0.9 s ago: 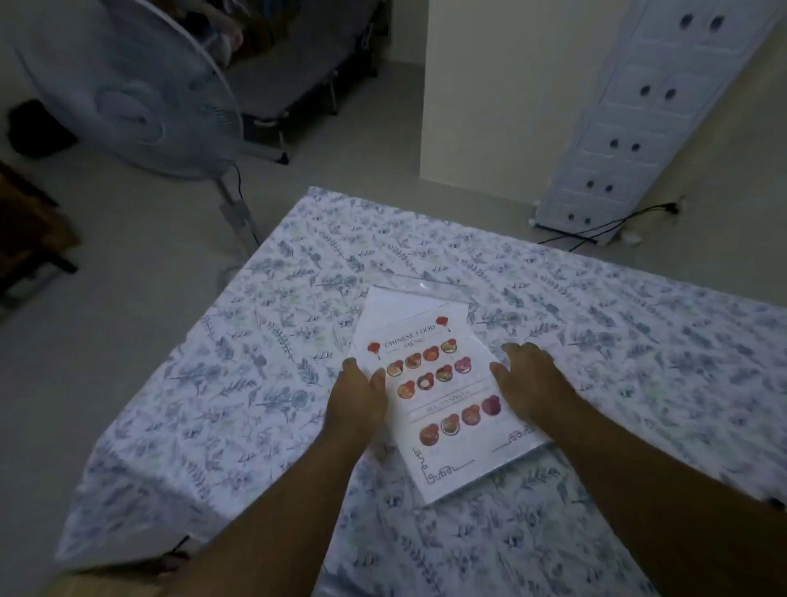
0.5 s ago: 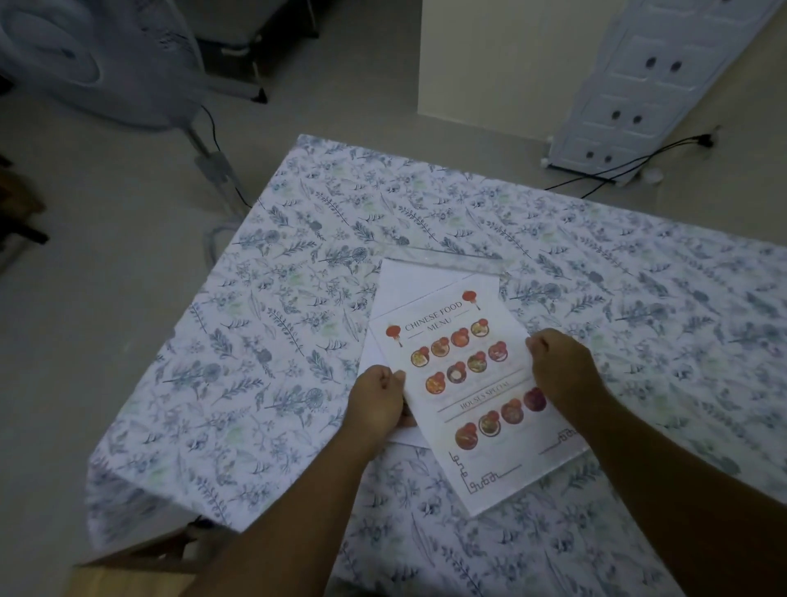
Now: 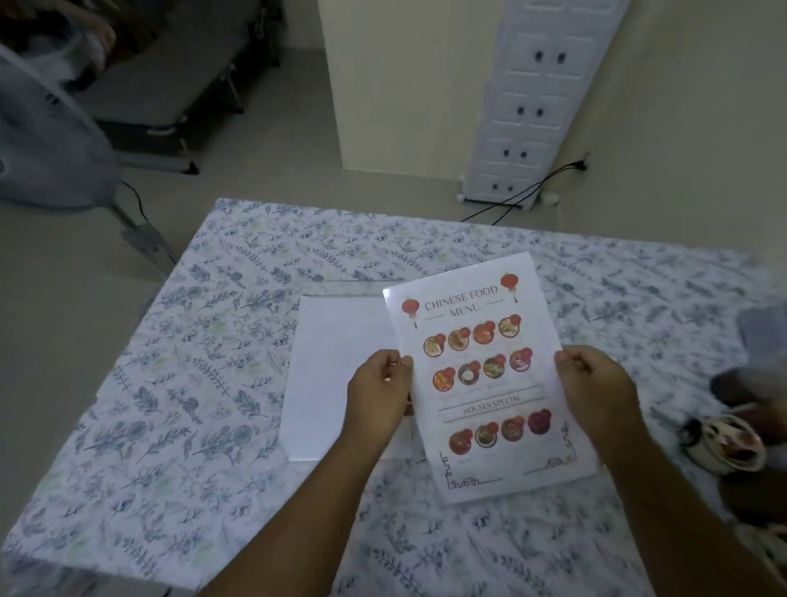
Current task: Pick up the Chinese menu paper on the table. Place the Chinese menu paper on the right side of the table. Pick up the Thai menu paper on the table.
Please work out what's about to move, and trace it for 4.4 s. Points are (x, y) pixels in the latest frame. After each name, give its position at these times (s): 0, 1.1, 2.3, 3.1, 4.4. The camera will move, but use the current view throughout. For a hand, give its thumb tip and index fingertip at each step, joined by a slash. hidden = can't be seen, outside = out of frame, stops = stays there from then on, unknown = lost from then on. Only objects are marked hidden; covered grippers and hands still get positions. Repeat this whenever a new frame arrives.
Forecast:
Chinese food menu in clear stand: (484, 375) (564, 353) (567, 361) stops
Thai food menu in clear stand: (342, 373) (342, 373) (350, 370) (348, 347) (304, 333)
left hand: (409, 355)/(417, 365) (499, 337)/(505, 340) (295, 400)/(275, 370) (245, 343)/(261, 336) (216, 343)/(206, 315)
right hand: (573, 351)/(563, 360) (661, 375)/(648, 375) (380, 403)/(412, 376) (402, 367)/(399, 343) (357, 357)/(369, 331)

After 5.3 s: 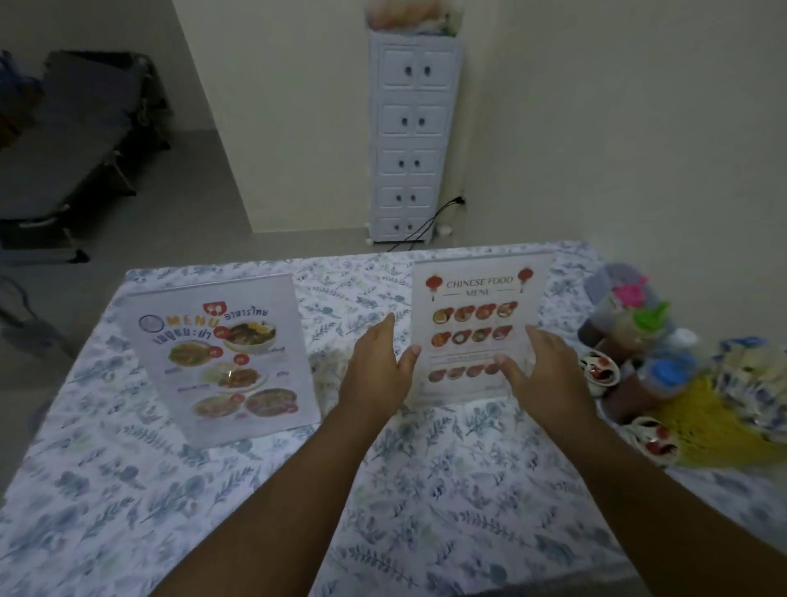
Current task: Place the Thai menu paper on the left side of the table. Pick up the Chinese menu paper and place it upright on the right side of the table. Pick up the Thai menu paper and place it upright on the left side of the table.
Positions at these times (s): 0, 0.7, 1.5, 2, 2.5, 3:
Chinese food menu in clear stand: (472, 332) (523, 223) (544, 215) (548, 213) (548, 213) hidden
left hand: (416, 345)/(389, 314) (486, 209)/(493, 210) (510, 204)/(512, 207) (486, 227)/(466, 217) (352, 336)/(320, 308) (159, 387)/(127, 377)
right hand: (500, 354)/(523, 333) (578, 205)/(576, 209) (584, 206)/(584, 213) (535, 238)/(547, 225) (378, 338)/(390, 299) (301, 353)/(307, 339)

